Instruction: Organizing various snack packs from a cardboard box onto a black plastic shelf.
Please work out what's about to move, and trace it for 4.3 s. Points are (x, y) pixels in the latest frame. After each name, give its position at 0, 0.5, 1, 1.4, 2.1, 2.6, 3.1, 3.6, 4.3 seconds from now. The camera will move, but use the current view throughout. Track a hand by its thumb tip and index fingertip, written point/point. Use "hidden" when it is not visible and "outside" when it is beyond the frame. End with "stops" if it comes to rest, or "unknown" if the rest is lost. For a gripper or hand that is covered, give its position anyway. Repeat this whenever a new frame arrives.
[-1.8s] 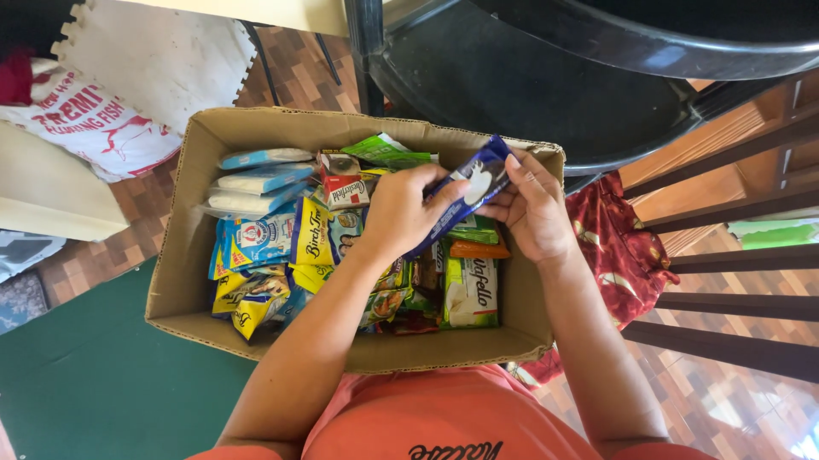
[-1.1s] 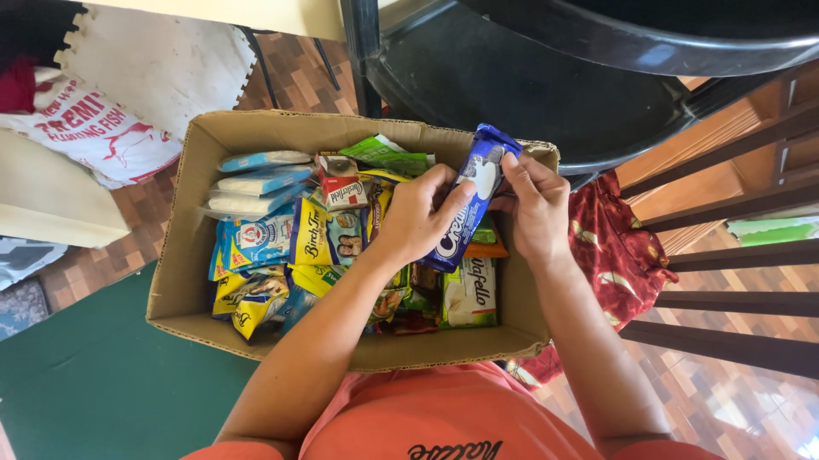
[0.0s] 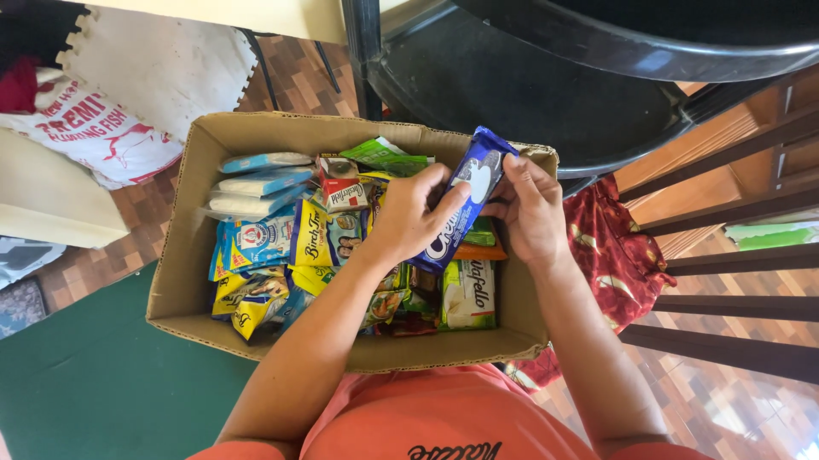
blue Cream-O cookie pack: (463, 199) (445, 182) (457, 162) (499, 147) (503, 161) (474, 171) (462, 175) (473, 173) (459, 159)
left hand: (469, 189)/(450, 193) (445, 167)/(437, 178) (449, 167)/(433, 182) (463, 177)/(457, 165) (449, 174)/(450, 155) (444, 176)/(441, 156) (431, 173)/(429, 153) (448, 192)/(441, 144) (435, 181)/(431, 152)
right hand: (514, 159)/(495, 166) (453, 209)/(445, 191) (452, 221)/(453, 174) (472, 198)/(488, 147) (502, 172)/(502, 153) (525, 159)/(510, 136) (542, 161)/(522, 141) (496, 182)/(502, 148) (478, 189)/(493, 165)

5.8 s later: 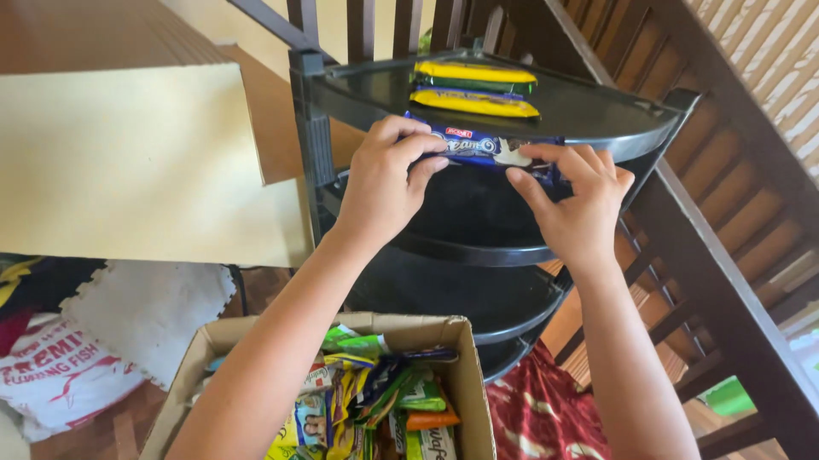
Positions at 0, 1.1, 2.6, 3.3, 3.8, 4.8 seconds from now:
blue Cream-O cookie pack: (481, 148) (482, 68) (482, 61) (479, 101) hidden hidden
blue Cream-O cookie pack: (429, 354) (429, 354) (429, 354) (429, 354) (407, 362) (409, 359)
left hand: (442, 162)/(439, 147) (438, 70)/(437, 67) (428, 63)/(431, 56) (395, 261)/(398, 250) (394, 366)/(399, 356) (411, 373)/(405, 350)
right hand: (511, 174)/(527, 154) (523, 84)/(532, 79) (540, 59)/(540, 42) (434, 251)/(431, 238) (410, 370)/(407, 351) (404, 367)/(405, 329)

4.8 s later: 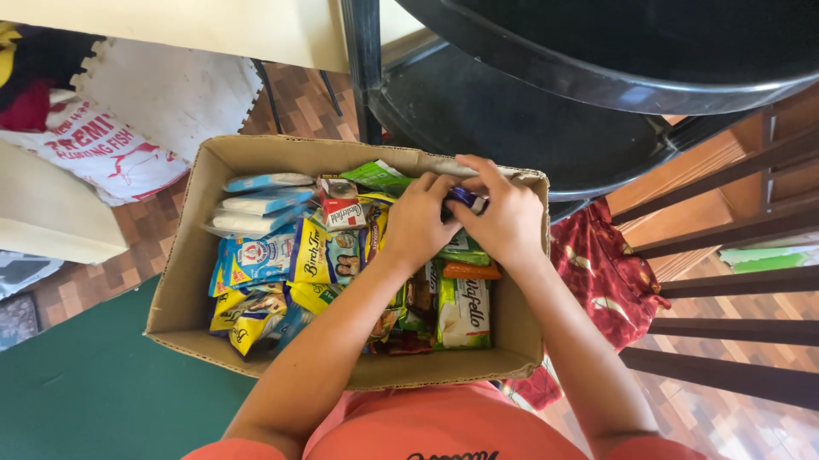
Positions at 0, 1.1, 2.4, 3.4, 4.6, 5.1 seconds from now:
blue Cream-O cookie pack: (462, 198) (431, 204) (448, 228) (458, 198) (456, 185) (452, 205)
left hand: (459, 211)/(456, 183) (380, 164)/(386, 169) (449, 237)/(443, 229) (451, 207)/(456, 214) (441, 182)/(444, 198) (449, 191)/(449, 200)
right hand: (453, 204)/(460, 159) (452, 235)/(446, 224) (496, 189)/(482, 186) (491, 195)/(483, 203) (461, 205)/(451, 188) (472, 194)/(456, 186)

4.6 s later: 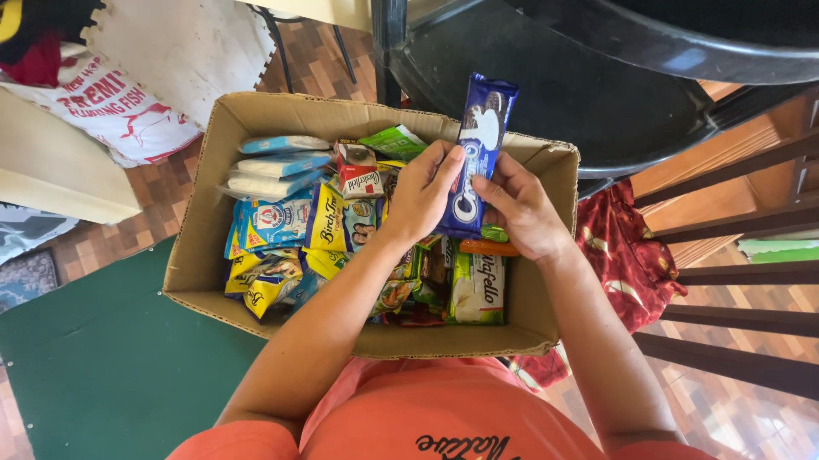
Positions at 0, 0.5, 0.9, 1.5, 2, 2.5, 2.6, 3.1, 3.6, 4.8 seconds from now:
blue Cream-O cookie pack: (476, 156) (470, 178) (469, 195) (459, 227) (458, 209) (481, 166) (481, 163) (489, 141) (490, 136) (498, 169)
left hand: (459, 152)/(461, 170) (467, 162)/(466, 172) (474, 174)/(464, 178) (483, 203)/(471, 203) (476, 185)/(463, 189) (474, 176)/(469, 181) (474, 175)/(469, 179) (471, 177)/(474, 160) (473, 180)/(474, 155) (470, 196)/(464, 166)
right hand: (479, 178)/(469, 159) (491, 167)/(474, 158) (489, 166)/(476, 159) (499, 169)/(489, 171) (517, 155)/(500, 165) (507, 160)/(498, 149) (495, 172)/(493, 151) (472, 209)/(485, 145) (466, 213)/(487, 139) (512, 166)/(503, 154)

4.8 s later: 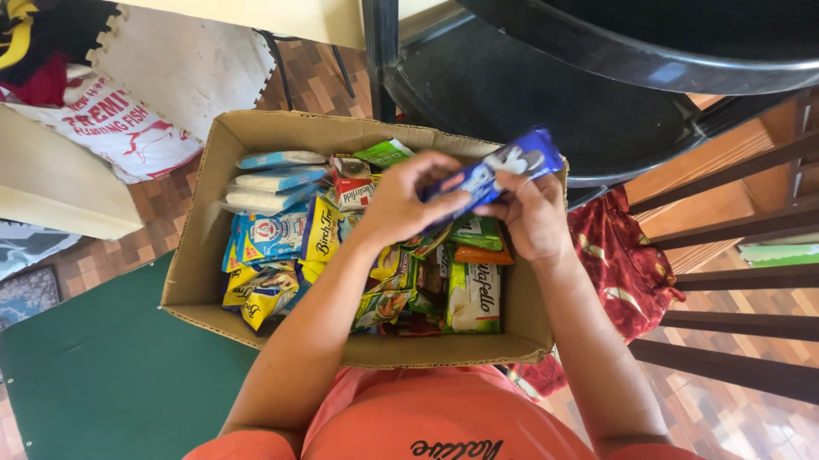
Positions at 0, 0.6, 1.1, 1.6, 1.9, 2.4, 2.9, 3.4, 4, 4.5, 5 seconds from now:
blue Cream-O cookie pack: (493, 175) (468, 154) (483, 146) (556, 94) outside hidden hidden hidden hidden hidden hidden
left hand: (466, 202)/(460, 173) (441, 182)/(445, 143) (439, 165)/(440, 150) (488, 113)/(494, 94) outside unknown
right hand: (506, 173)/(498, 161) (486, 183)/(513, 154) (501, 175)/(519, 156) (581, 141)/(628, 108) (737, 22)/outside outside unknown

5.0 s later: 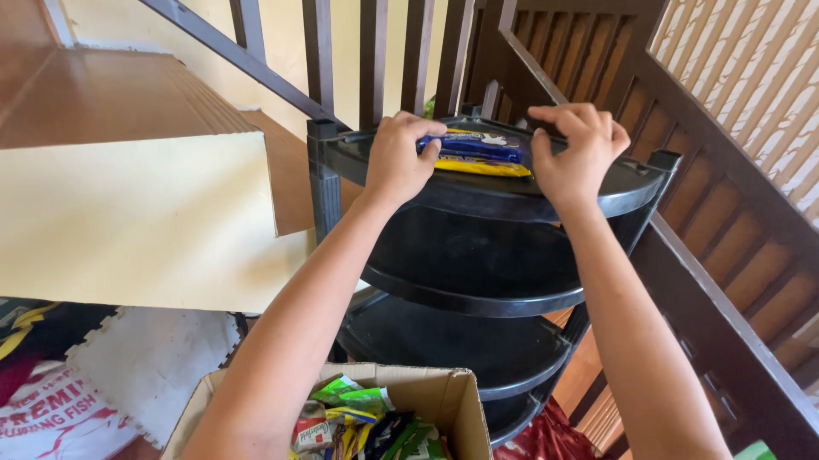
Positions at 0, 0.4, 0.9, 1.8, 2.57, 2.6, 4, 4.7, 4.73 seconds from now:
blue Cream-O cookie pack: (471, 142) (465, 159) hidden hidden hidden hidden hidden hidden hidden
blue Cream-O cookie pack: (381, 430) (381, 430) (381, 430) hidden (406, 396) (405, 396) (395, 387) stops
left hand: (437, 143)/(443, 130) (418, 258)/(423, 248) (382, 447)/(388, 432) outside outside/(389, 431) outside/(389, 441) (390, 411)/(389, 401) (398, 401)/(395, 411) (395, 400)/(394, 411)
right hand: (540, 132)/(534, 115) (486, 275)/(477, 249) (410, 447)/(405, 423) outside (429, 417)/(427, 406) (433, 416)/(429, 406) (455, 405)/(440, 398) (427, 410)/(410, 415) (425, 410)/(409, 414)

